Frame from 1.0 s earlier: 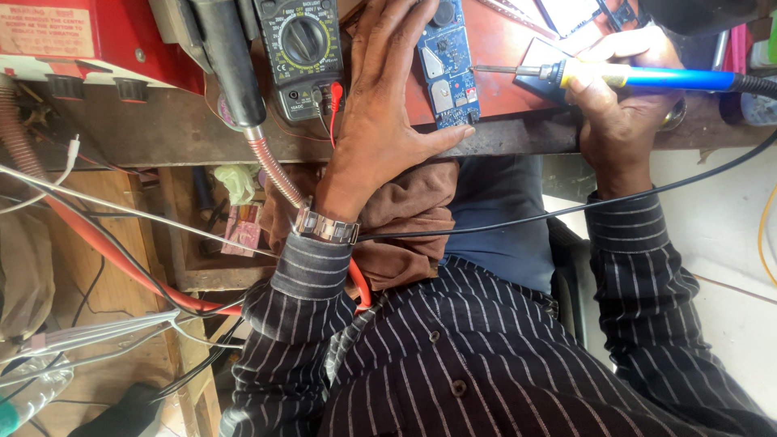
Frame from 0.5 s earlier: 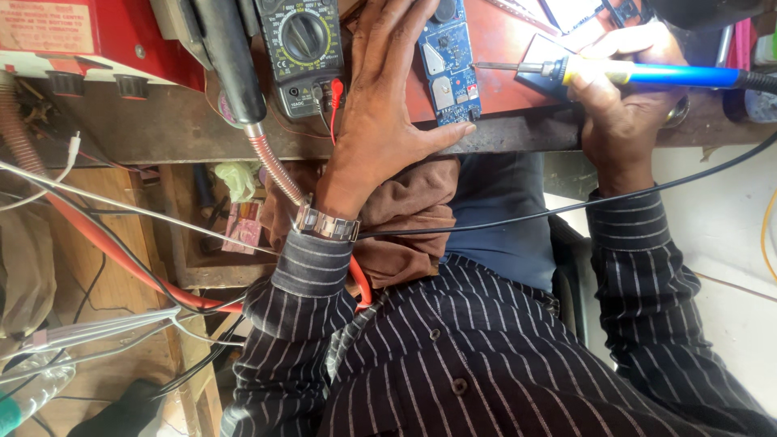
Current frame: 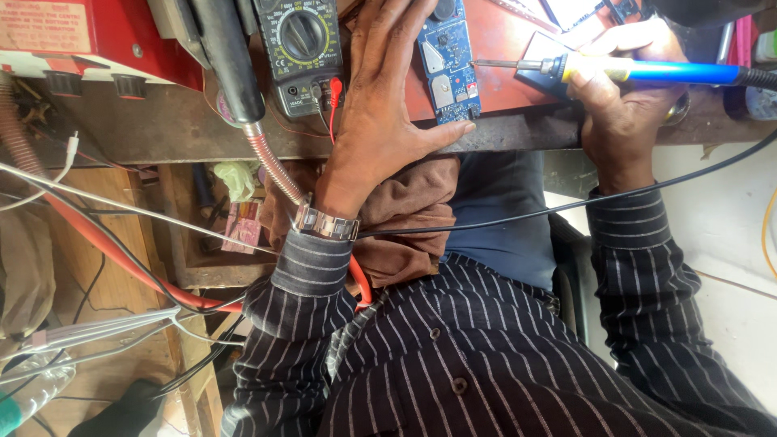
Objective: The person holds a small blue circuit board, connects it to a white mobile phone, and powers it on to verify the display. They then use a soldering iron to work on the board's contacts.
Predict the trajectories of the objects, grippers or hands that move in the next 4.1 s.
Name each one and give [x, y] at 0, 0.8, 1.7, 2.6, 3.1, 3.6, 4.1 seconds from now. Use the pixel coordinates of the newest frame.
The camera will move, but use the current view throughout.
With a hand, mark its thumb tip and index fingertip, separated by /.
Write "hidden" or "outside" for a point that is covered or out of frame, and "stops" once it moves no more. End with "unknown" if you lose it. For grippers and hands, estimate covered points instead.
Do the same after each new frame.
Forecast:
blue and yellow soldering iron: [619, 69] [621, 68] outside [766, 139] [758, 121] outside [620, 126]
left hand: [464, 126]/[426, 8] [463, 126]/[425, 10] [447, 126]/[412, 9] [447, 123]/[412, 8] [449, 122]/[411, 9] [447, 122]/[412, 6] [461, 119]/[418, 10]
right hand: [585, 71]/[612, 51] [588, 69]/[614, 51] outside [748, 118]/[750, 123] [745, 109]/[744, 120] outside [594, 107]/[616, 97]

